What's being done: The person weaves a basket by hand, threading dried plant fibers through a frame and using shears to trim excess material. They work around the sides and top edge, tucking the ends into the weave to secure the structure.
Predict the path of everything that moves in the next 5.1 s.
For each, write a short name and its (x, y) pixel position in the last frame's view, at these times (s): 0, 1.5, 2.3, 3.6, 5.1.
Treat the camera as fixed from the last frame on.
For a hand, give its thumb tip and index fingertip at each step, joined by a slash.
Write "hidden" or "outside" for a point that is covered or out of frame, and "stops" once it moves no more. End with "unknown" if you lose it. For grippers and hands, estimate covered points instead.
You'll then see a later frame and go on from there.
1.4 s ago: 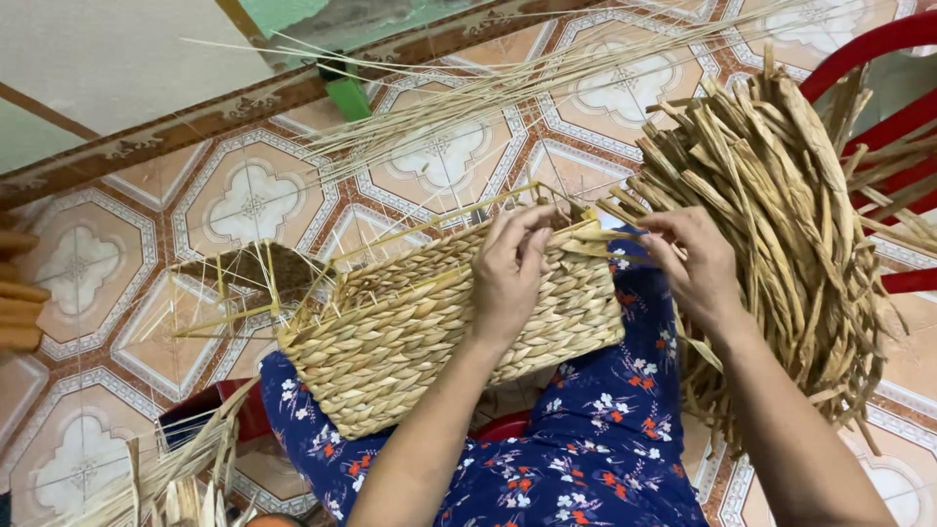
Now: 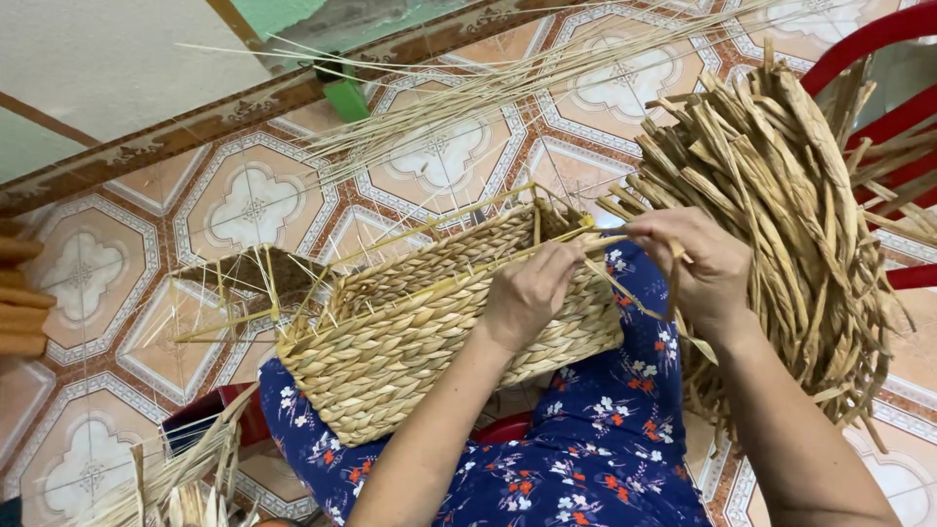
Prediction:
dried fiber weaving strand: (666, 256) (657, 271) (641, 283) (658, 198) (635, 199)
left hand: (572, 263)/(577, 254) (577, 267)/(587, 240) (592, 276)/(581, 257) (437, 222)/(438, 189) (289, 384)/(252, 364)
right hand: (637, 237)/(634, 225) (607, 227)/(600, 221) (631, 207)/(635, 208) (671, 208)/(655, 217) (448, 383)/(437, 335)

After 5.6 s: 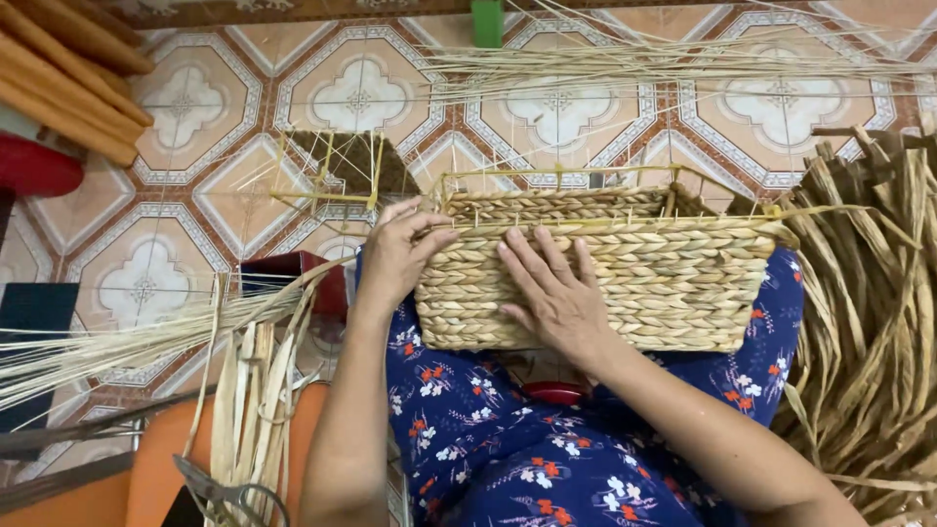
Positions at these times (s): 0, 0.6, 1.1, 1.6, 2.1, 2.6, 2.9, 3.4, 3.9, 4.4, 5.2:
rectangular woven basket: (597, 271) (593, 267) (583, 268) (588, 268) (589, 266) (579, 267) (580, 267) (582, 270) (574, 269) stops
left hand: (452, 237)/(445, 222) (457, 231)/(441, 224) (432, 234)/(436, 219) (441, 237)/(441, 210) (515, 214)/(519, 195) (568, 218)/(571, 200) (612, 230)/(591, 231) (613, 241)/(602, 210) (661, 234)/(662, 219) (671, 238)/(664, 219) (724, 226)/(726, 223)
right hand: (501, 306)/(502, 247) (487, 285)/(500, 225) (475, 294)/(464, 245) (491, 295)/(486, 246) (525, 292)/(527, 239) (616, 278)/(632, 231) (635, 291)/(650, 240) (683, 289)/(700, 243) (703, 279)/(706, 241) (699, 271)/(704, 245) (773, 264)/(774, 252)

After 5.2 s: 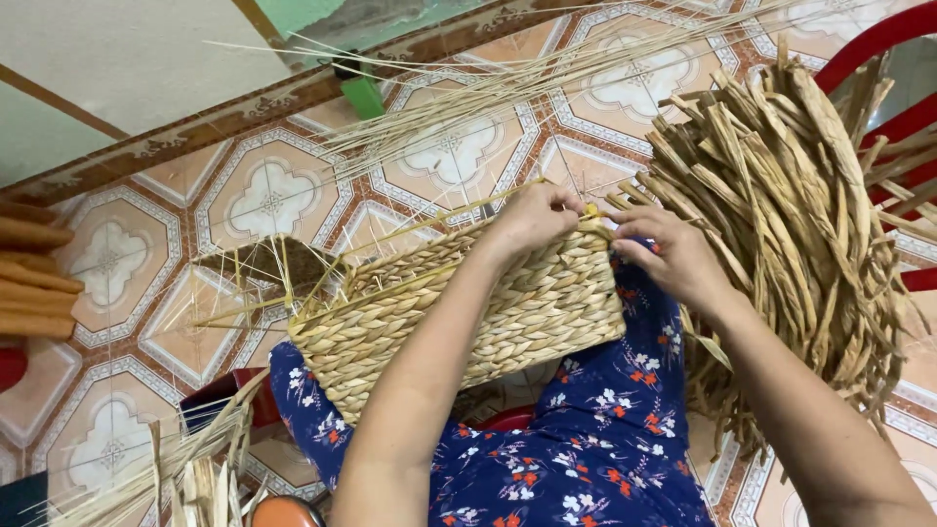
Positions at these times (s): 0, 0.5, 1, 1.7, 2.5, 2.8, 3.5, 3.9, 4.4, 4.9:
rectangular woven basket: (457, 307) (456, 307) (486, 275) (488, 358) (407, 427) (408, 426) (398, 430) (401, 434) stops
dried fiber weaving strand: (648, 181) (648, 181) (648, 181) (648, 181) (473, 420) (480, 417) (494, 258) (492, 315) (504, 350) (491, 238)
left hand: (572, 221)/(577, 216) (608, 208)/(586, 213) (434, 216)/(417, 240) (304, 437)/(280, 419) (290, 432)/(281, 430) (285, 436)/(274, 433) (306, 427)/(293, 421) (313, 440)/(314, 426) (319, 454)/(317, 415) (312, 440)/(298, 431)
right hand: (622, 241)/(620, 231) (608, 203)/(612, 202) (680, 211)/(646, 201) (625, 325)/(612, 321) (328, 430)/(319, 411) (355, 446)/(338, 425) (351, 493)/(296, 447) (415, 409)/(409, 405) (437, 451)/(431, 438) (377, 397)/(325, 343)

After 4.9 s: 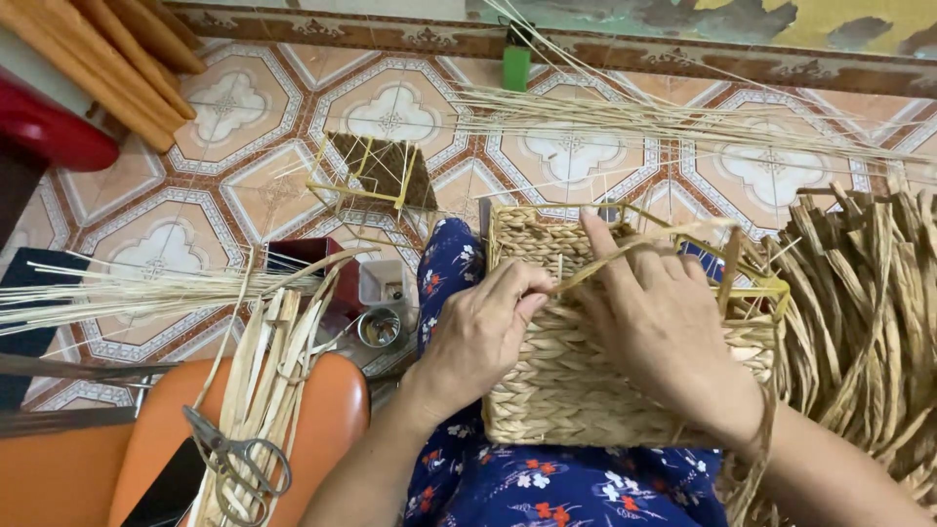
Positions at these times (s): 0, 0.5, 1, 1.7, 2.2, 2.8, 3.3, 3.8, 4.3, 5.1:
dried fiber weaving strand: (651, 239) (717, 275) (605, 317) (687, 312) (690, 355) (737, 352) (734, 338) (592, 383) (586, 395) (593, 307)
left hand: (539, 296)/(541, 281) (562, 295)/(564, 287) (546, 286)/(551, 273) (563, 325)/(563, 297) (542, 342)/(552, 329) (549, 368)/(556, 357) (552, 379)/(560, 363) (559, 378)/(564, 362) (563, 377)/(566, 355) (557, 334)/(558, 293)
right hand: (587, 295)/(590, 226) (586, 335)/(592, 308) (627, 317)/(646, 312) (813, 333)/(797, 304) (778, 302)/(756, 288) (666, 337)/(647, 322) (655, 324)/(639, 315) (590, 358)/(566, 333) (565, 318)/(548, 320) (615, 307)/(621, 306)

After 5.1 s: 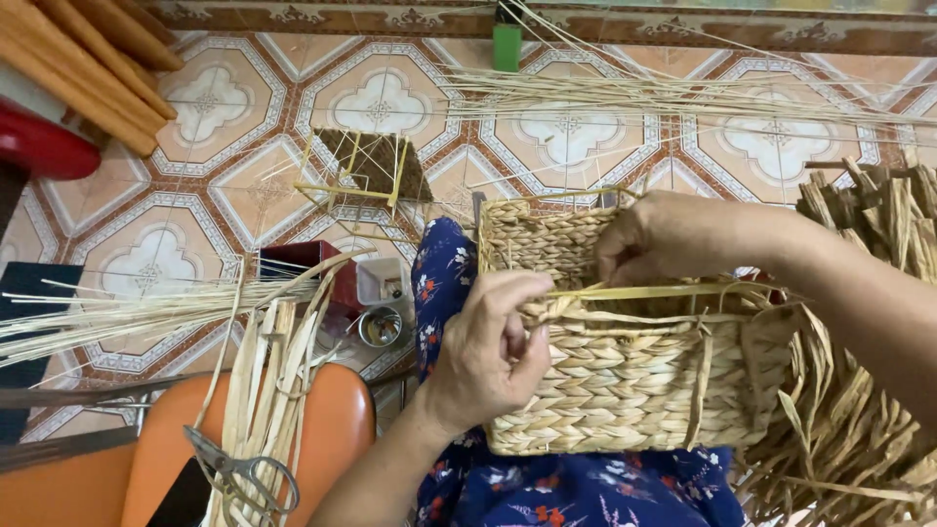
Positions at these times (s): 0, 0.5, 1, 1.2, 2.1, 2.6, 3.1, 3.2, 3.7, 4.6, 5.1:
rectangular woven basket: (627, 329) (618, 335) (620, 336) (619, 329) (603, 339) (604, 334) (604, 340) (605, 341) (600, 340) (603, 341) (607, 341)
dried fiber weaving strand: (586, 293) (633, 325) (608, 310) (631, 319) (564, 335) (523, 371) (670, 342) (699, 336) (565, 317) (541, 322) (545, 325)
left hand: (545, 329)/(541, 288) (577, 295)/(568, 250) (588, 273)/(575, 288) (506, 237)/(483, 222) (537, 315)/(523, 303) (535, 312)/(527, 301) (533, 324)/(518, 308) (532, 319)/(519, 305) (524, 321)/(519, 307) (517, 320)/(525, 312) (529, 334)/(527, 322)
right hand: (605, 295)/(612, 292) (662, 301)/(628, 301) (636, 328)/(636, 312) (695, 349)/(686, 345) (577, 364)/(569, 326) (581, 365)/(572, 337) unknown

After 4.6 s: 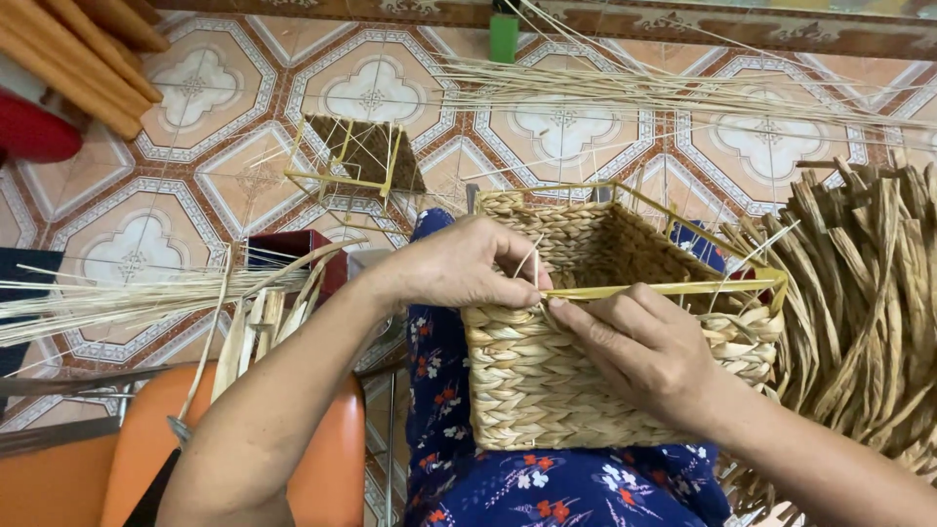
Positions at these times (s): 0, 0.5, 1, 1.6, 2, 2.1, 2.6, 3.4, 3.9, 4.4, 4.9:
dried fiber weaving strand: (553, 305) (557, 307) (557, 302) (554, 304) (556, 306) (553, 306) (557, 319) (461, 258) (562, 320) (575, 301) (568, 289)
left hand: (529, 301)/(536, 294) (540, 316)/(537, 304) (535, 308)/(535, 286) (519, 275)/(539, 294) (516, 271)/(542, 291) (531, 291)/(548, 294) (540, 304)/(547, 304) (377, 164)/(385, 131) (532, 287)/(527, 290) (509, 278)/(516, 281) (440, 218)/(443, 193)
right hand: (584, 330)/(560, 297) (596, 333)/(571, 306) (594, 324)/(573, 292) (585, 343)/(559, 300) (564, 309)/(577, 310) (560, 303)/(576, 307) (584, 315)/(577, 292) (594, 328)/(559, 301) (597, 348)/(602, 328) (587, 308)/(580, 287) (589, 296)/(553, 256)

